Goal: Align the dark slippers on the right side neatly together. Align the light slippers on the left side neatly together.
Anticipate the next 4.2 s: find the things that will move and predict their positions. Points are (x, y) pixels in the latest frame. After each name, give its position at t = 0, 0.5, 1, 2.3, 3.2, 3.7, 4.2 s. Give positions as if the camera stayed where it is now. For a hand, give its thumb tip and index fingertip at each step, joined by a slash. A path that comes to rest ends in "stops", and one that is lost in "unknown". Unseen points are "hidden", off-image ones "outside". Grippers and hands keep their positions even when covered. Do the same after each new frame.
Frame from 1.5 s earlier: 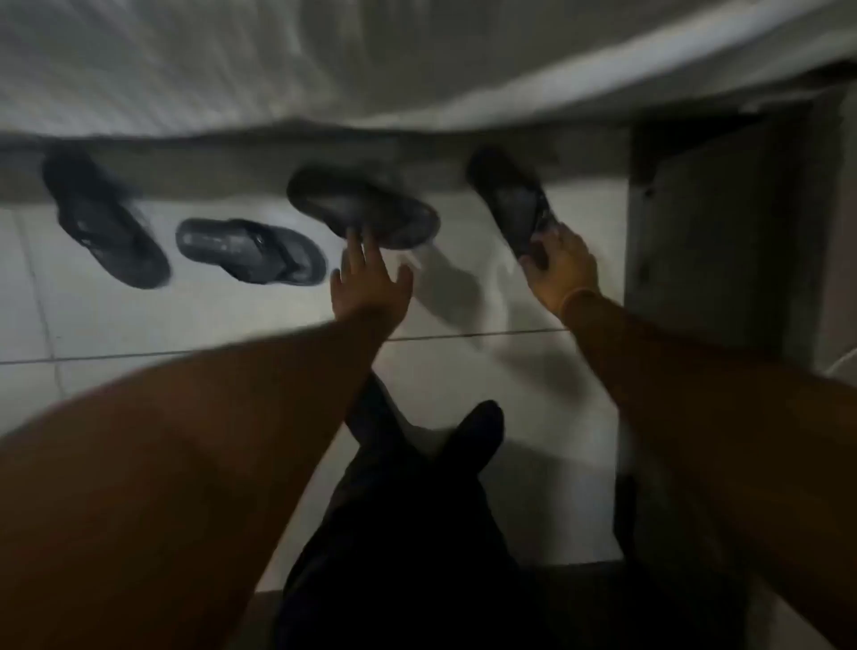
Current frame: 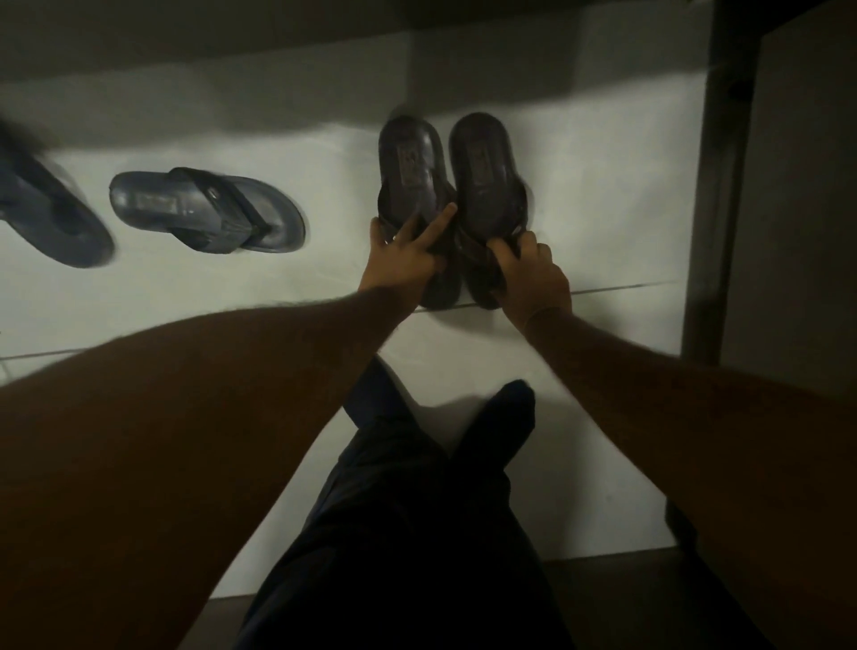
dark brown flip-flop: (490, 208) (488, 204) (488, 202) (472, 198) stops
gray-blue flip-flop: (208, 210) (208, 210) (208, 210) (208, 210) (178, 250) (137, 240) (139, 245)
gray-blue flip-flop: (40, 204) (40, 204) (40, 204) (40, 204) (73, 248) (76, 256) (75, 255)
left hand: (430, 283)/(451, 259) (423, 287)/(444, 264) (429, 286)/(449, 263) (85, 344)/(47, 297) (80, 306)/(78, 281) (84, 317)/(83, 292) (82, 313)/(83, 285)
right hand: (495, 289)/(498, 243) (491, 287)/(494, 240) (488, 282)/(494, 237) (230, 318)/(224, 247) (155, 311)/(179, 252) (108, 295)/(139, 251) (131, 308)/(142, 265)

